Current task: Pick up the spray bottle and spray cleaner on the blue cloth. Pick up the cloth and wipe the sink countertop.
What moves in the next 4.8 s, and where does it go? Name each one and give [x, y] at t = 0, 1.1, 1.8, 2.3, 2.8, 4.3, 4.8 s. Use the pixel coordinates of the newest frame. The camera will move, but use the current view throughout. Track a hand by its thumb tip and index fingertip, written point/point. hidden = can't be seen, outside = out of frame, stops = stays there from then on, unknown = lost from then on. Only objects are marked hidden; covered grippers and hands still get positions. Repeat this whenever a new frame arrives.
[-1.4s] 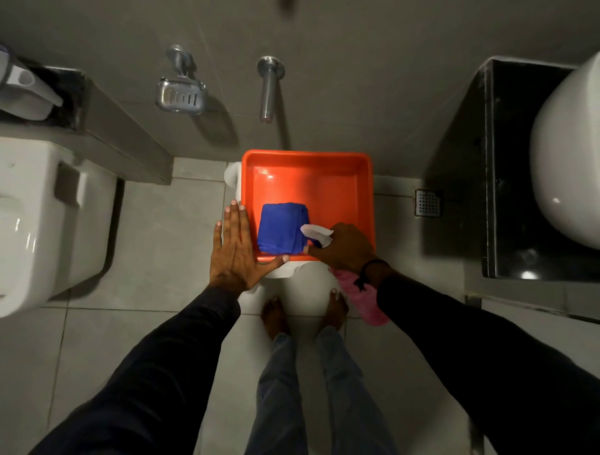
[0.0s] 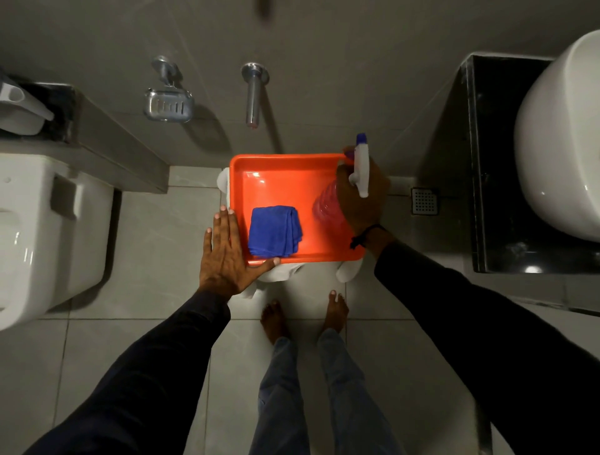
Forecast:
folded blue cloth: [275, 231] [276, 227] [361, 275] [517, 262] [563, 275] [505, 205] [496, 143]
left hand: [276, 262]/[231, 216] [266, 234]/[253, 220] [349, 277]/[351, 259] [501, 264]/[484, 249] [517, 272]/[500, 250] [503, 218]/[509, 184] [492, 152]/[500, 119]
right hand: [346, 168]/[346, 165] [280, 237]/[293, 237] [378, 282]/[393, 279] [541, 275]/[546, 265] outside outside outside

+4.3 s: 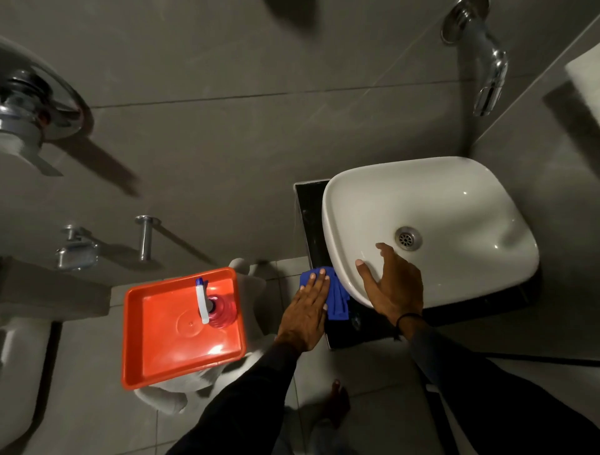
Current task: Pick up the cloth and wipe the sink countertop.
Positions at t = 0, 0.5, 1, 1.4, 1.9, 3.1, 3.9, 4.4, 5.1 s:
folded blue cloth: [324, 294] [314, 246] [305, 199] [309, 228] [304, 197] [340, 334] [336, 322] [359, 329] [402, 334]
left hand: [325, 304]/[324, 277] [312, 254]/[313, 229] [304, 212]/[302, 190] [309, 244]/[308, 219] [303, 216]/[301, 193] [314, 333]/[313, 301] [340, 281]/[352, 251] [336, 281]/[351, 252] [353, 286]/[345, 249]
right hand: [359, 261]/[378, 245] [360, 260]/[376, 249] [358, 262]/[384, 236] [357, 259]/[386, 232] [358, 261]/[389, 235] [374, 334]/[379, 330] [313, 344]/[323, 313] [349, 348]/[358, 319] [397, 353]/[402, 321]

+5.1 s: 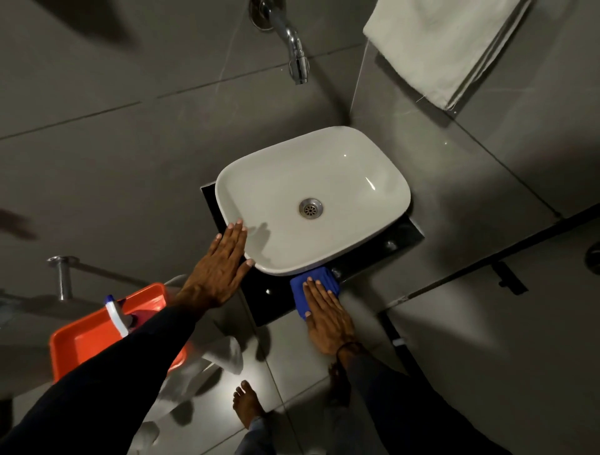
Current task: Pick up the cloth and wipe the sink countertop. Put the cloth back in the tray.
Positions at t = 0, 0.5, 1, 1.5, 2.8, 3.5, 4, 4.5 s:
folded blue cloth: [314, 291] [379, 259] [415, 239] [413, 237] [303, 303] [232, 352] [103, 399] [94, 372]
left hand: [249, 259]/[240, 229] [277, 265]/[252, 237] [281, 266]/[252, 241] [282, 266]/[253, 241] [268, 300]/[262, 302] [224, 361]/[218, 363] [83, 404]/[92, 396] [79, 389]/[86, 379]
right hand: [313, 309]/[312, 280] [371, 273]/[372, 248] [407, 251]/[410, 229] [409, 243]/[407, 223] [313, 299]/[315, 279] [245, 346]/[253, 345] [115, 390]/[122, 383] [115, 371]/[109, 373]

